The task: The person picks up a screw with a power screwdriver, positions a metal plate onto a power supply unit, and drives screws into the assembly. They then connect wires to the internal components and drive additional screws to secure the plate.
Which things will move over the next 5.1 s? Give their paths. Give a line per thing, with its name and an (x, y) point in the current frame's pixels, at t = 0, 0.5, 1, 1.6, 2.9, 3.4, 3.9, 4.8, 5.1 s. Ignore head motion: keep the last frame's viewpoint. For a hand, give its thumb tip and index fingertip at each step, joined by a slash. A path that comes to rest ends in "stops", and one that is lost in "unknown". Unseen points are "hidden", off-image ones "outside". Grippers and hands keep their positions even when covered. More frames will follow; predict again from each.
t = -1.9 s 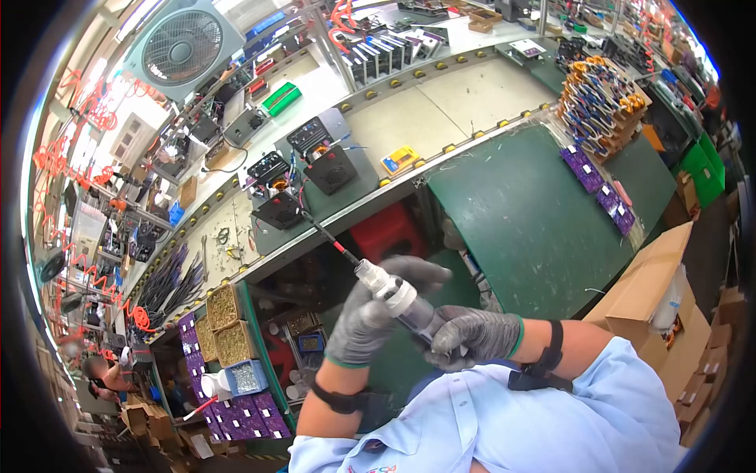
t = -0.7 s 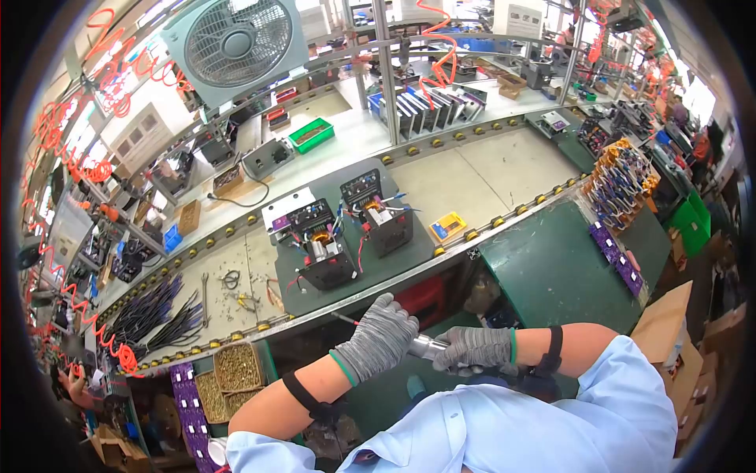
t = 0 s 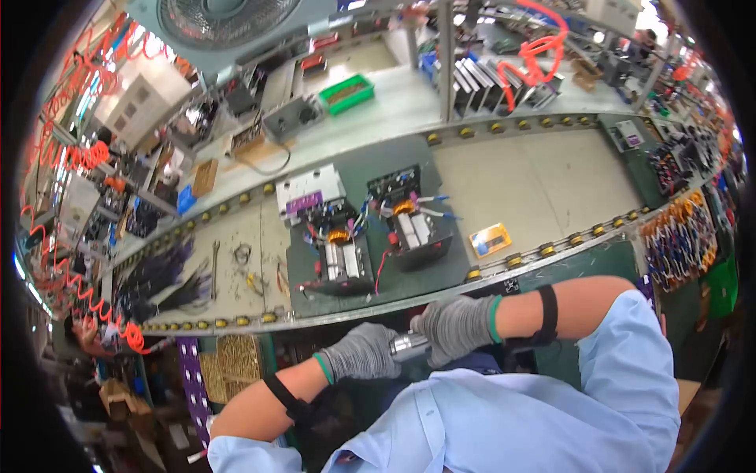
silver pneumatic screwdriver: (409, 345) (395, 316) (356, 296) (303, 300) (339, 338) (401, 335) (511, 292) (546, 267) (538, 288)
orange coiled air hose: (537, 57) (537, 57) (537, 57) (537, 57) (455, 181) (531, 188) (594, 112) (632, 129) (629, 132)
left hand: (398, 370)/(393, 351) (384, 319)/(388, 316) (362, 324)/(354, 299) (310, 320)/(297, 302) (328, 354)/(336, 333) (394, 361)/(402, 332) (503, 329)/(497, 301) (402, 362)/(398, 354) (437, 352)/(426, 329)
right hand: (439, 357)/(434, 338) (431, 314)/(420, 296) (358, 275)/(361, 257) (450, 152)/(442, 147) (387, 331)/(388, 324) (438, 333)/(442, 325) (510, 282)/(505, 258) (560, 243)/(564, 233) (552, 262)/(555, 246)

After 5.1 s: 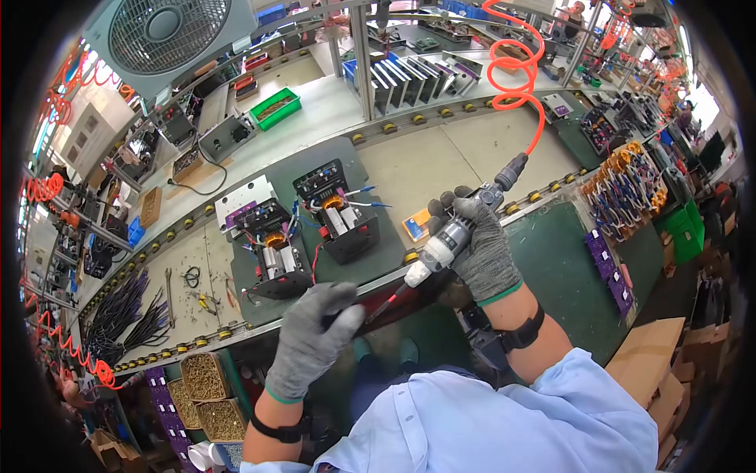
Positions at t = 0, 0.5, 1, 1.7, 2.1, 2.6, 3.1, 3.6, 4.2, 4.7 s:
silver pneumatic screwdriver: (454, 235) (444, 264) (422, 261) (429, 257) (428, 257) (423, 258) (428, 256) (434, 256) (423, 279) (416, 275)
orange coiled air hose: (514, 71) (504, 61) (452, 67) (478, 55) (474, 56) (467, 63) (470, 73) (477, 76) (451, 75) (441, 83)
left hand: (358, 310)/(346, 291) (404, 307)/(414, 323) (376, 302)/(407, 328) (384, 323)/(394, 341) (377, 326)/(389, 337) (379, 334)/(379, 337) (385, 329)/(378, 331) (391, 323)/(383, 332) (394, 327)/(415, 342) (408, 332)/(388, 329)
right hand: (460, 206)/(463, 192) (451, 228)/(449, 206) (428, 225)/(421, 208) (435, 224)/(432, 202) (433, 221)/(430, 200) (427, 225)/(426, 205) (436, 222)/(433, 207) (440, 223)/(437, 208) (424, 251)/(418, 228) (420, 248)/(417, 226)

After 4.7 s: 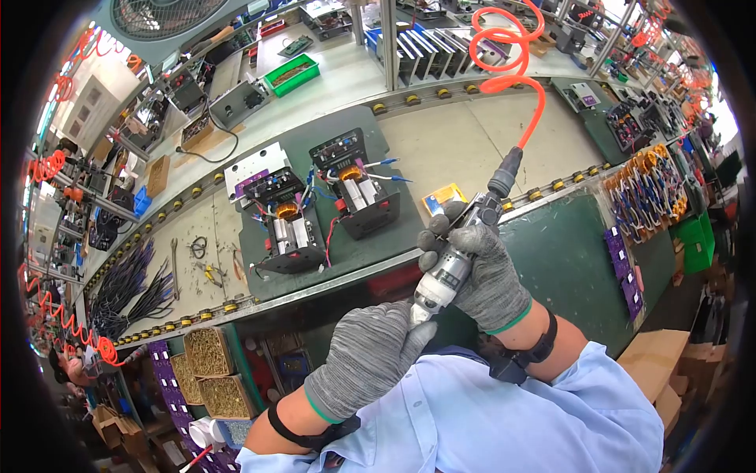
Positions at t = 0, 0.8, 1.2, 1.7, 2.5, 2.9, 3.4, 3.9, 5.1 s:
silver pneumatic screwdriver: (451, 267) (464, 289) (454, 267) (456, 277) (459, 275) (469, 278) (466, 270) (465, 233) (524, 185)
orange coiled air hose: (503, 53) (505, 56) (522, 57) (519, 60) (530, 72) (525, 83) (526, 80) (513, 66) (583, 74)
left hand: (436, 329)/(413, 323) (436, 332)/(449, 345) (434, 316)/(417, 303) (432, 322)/(438, 329) (443, 317)/(421, 308) (453, 320)/(444, 324) (409, 301)/(432, 327) (437, 303)/(418, 262) (376, 331)/(367, 312)
right hand: (459, 238)/(457, 211) (469, 263)/(460, 231) (460, 237)/(459, 210) (462, 251)/(460, 224) (466, 249)/(469, 226) (474, 253)/(474, 234) (473, 242)/(472, 224) (495, 188)/(476, 180) (544, 161)/(538, 155)

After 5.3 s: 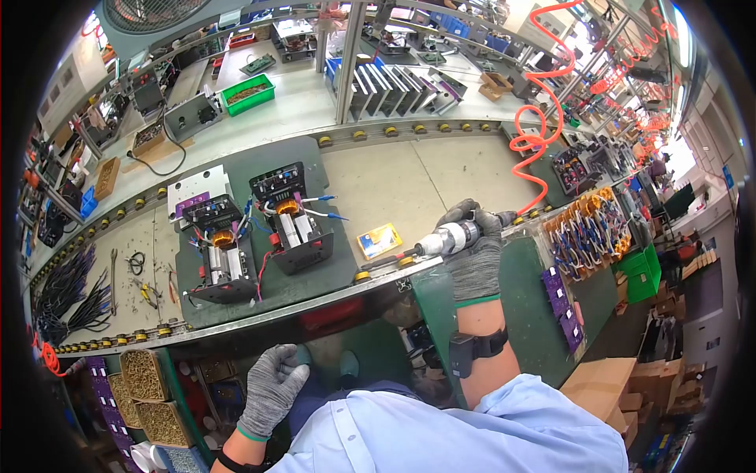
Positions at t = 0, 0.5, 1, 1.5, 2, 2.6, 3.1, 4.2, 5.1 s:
silver pneumatic screwdriver: (456, 236) (447, 244) (429, 280) (413, 306) (389, 318) (370, 307) (373, 312) (278, 308) (423, 277)
orange coiled air hose: (535, 125) (538, 115) (538, 98) (505, 138) (468, 117) (450, 130) (451, 140) (442, 108) (548, 171)
left hand: (303, 371)/(295, 353) (292, 379)/(284, 361) (300, 362)/(291, 338) (344, 361)/(332, 338) (367, 369)/(368, 370) (345, 353)/(324, 348) (346, 356)/(323, 353) (258, 348)/(265, 352) (372, 314)/(373, 293)
right hand: (480, 213)/(476, 206) (462, 223)/(467, 210) (433, 257)/(441, 235) (421, 282)/(423, 270) (398, 289)/(391, 274) (377, 279)/(382, 270) (381, 282)/(381, 279) (302, 289)/(313, 268) (424, 294)/(431, 272)

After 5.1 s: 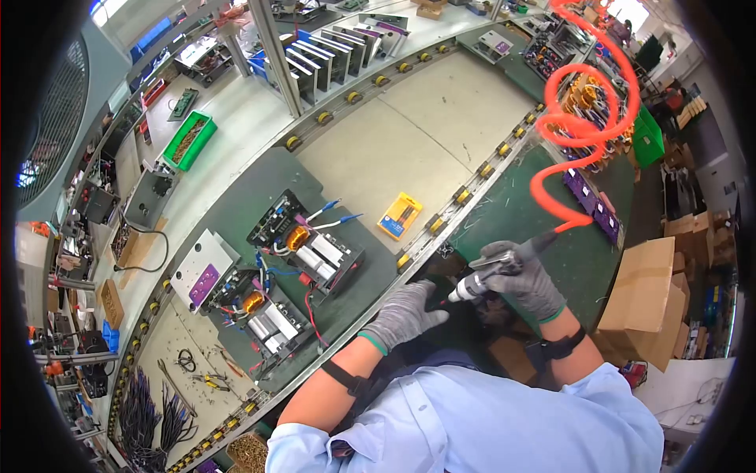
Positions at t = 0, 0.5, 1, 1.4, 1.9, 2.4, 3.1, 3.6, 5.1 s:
silver pneumatic screwdriver: (489, 273) (455, 252) (459, 255) (452, 256) stops
orange coiled air hose: (581, 116) (471, 160) (519, 164) (474, 166) stops
metal plate with purple board: (204, 271) (204, 271) (204, 271) (204, 271) (204, 271) (204, 271) (204, 271) (204, 271) (229, 335)
open power supply unit with coil and wires: (263, 317) (263, 317) (263, 317) (263, 317) (263, 315) (257, 322) (247, 323) (231, 328) (221, 311)
left hand: (442, 312)/(432, 288) (318, 389)/(312, 383) (229, 339)/(225, 336) (239, 331)/(242, 328) (275, 361)/(272, 353) (258, 367)/(258, 366) (254, 336)/(260, 342) (229, 357)/(227, 351) (194, 347)/(207, 335)
right hand: (493, 286)/(488, 256) (448, 260)/(453, 249) (459, 259)/(465, 244) (291, 342)/(290, 330) (279, 353)/(280, 348) (275, 332)/(281, 332) (269, 349)/(271, 346) (269, 355)/(271, 350) (266, 353)/(265, 347)

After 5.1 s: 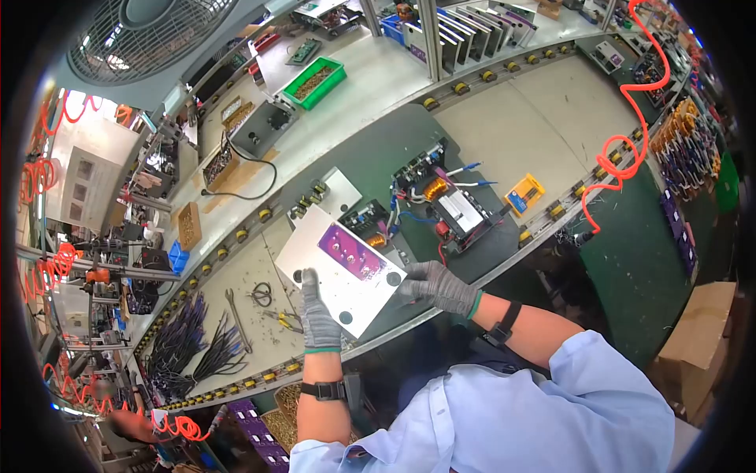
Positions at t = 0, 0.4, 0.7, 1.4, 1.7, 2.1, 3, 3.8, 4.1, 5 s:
metal plate with purple board: (340, 270) (347, 277) (345, 262) (378, 254) (371, 261) (378, 265) (376, 268) (382, 268) (377, 267) (374, 254)
open power supply unit with coil and wires: (371, 229) (371, 229) (371, 229) (371, 229) (371, 229) (336, 231) (390, 308) (353, 224) (348, 228) (382, 277)
left hand: (309, 271)/(324, 262) (323, 275)/(330, 275) (323, 262)/(324, 260) (349, 270)/(354, 271) (348, 276)/(357, 273) (327, 245)/(327, 224) (339, 226)/(340, 218) (332, 233)/(333, 228) (330, 308)/(330, 310) (350, 306)/(356, 298)
right hand: (399, 288)/(393, 284) (410, 293)/(400, 288) (396, 289)/(389, 283) (454, 309)/(462, 300) (352, 229)/(367, 210) (362, 211)/(369, 220) (343, 216)/(350, 222) (364, 233)/(368, 229) (390, 270)/(399, 262) (344, 308)/(345, 295)

